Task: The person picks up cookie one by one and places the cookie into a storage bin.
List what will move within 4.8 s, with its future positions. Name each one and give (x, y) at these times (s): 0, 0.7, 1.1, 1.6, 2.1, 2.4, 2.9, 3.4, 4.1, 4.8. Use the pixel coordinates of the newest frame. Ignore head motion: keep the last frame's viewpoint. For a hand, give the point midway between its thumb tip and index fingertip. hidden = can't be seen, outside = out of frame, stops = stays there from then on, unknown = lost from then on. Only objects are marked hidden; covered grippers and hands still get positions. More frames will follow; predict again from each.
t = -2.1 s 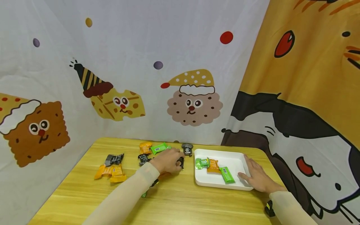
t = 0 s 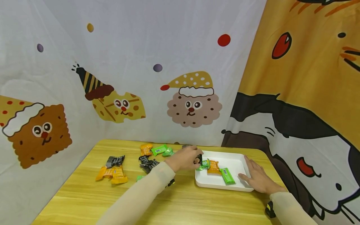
black cookie packet: (199, 159) (209, 161) (217, 162) (225, 162) (232, 165) (234, 165) (237, 168) (234, 166) stops
left hand: (203, 160) (214, 162) (220, 163) (229, 164) (235, 166) (237, 165) (243, 164) (230, 166) (207, 164) (180, 163)

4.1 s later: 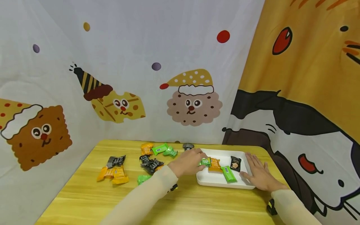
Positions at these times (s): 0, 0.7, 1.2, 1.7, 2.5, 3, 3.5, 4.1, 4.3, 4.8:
orange cookie packet: (159, 168) (159, 168) (159, 168) (159, 168) (164, 172) (166, 173) stops
left hand: (208, 163) (181, 162) (168, 169) (167, 173) (167, 175) (168, 177) stops

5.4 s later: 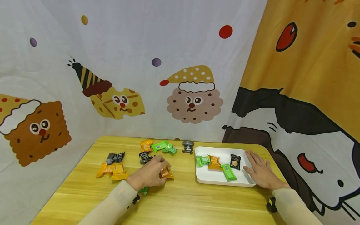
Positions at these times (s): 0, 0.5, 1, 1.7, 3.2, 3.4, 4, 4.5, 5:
orange cookie packet: (167, 174) (167, 173) (170, 172) (186, 165) (236, 170) (239, 173) (243, 175) stops
left hand: (169, 174) (170, 175) (173, 173) (189, 167) (240, 172) (243, 175) (245, 178) (229, 176) (203, 173)

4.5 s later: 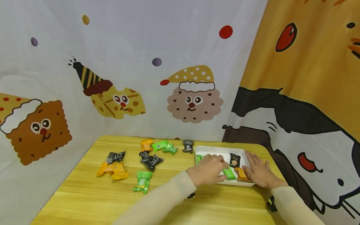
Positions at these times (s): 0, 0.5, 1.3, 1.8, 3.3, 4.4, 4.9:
pair of green cookie packets: (143, 181) (143, 181) (143, 181) (143, 181) (140, 185) (140, 182) (150, 179)
left hand: (229, 175) (203, 172) (157, 176) (147, 184) (148, 185) (148, 181) (158, 175)

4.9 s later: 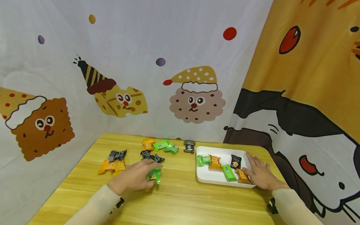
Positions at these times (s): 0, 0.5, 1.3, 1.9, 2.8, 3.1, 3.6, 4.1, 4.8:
pair of green cookie packets: (155, 176) (171, 169) (196, 166) (211, 167) (225, 173) (226, 174) (223, 173) stops
left hand: (159, 175) (175, 170) (200, 167) (215, 167) (229, 173) (229, 172) (222, 168) (210, 157) (195, 145)

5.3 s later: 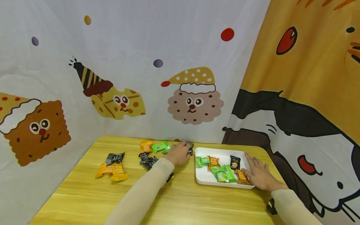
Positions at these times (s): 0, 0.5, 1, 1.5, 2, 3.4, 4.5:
dark gray cookie packet: (190, 149) (189, 154) (190, 156) (189, 158) (189, 154) (211, 153) (226, 158)
left hand: (191, 150) (189, 154) (189, 157) (189, 157) (190, 155) (212, 154) (226, 160)

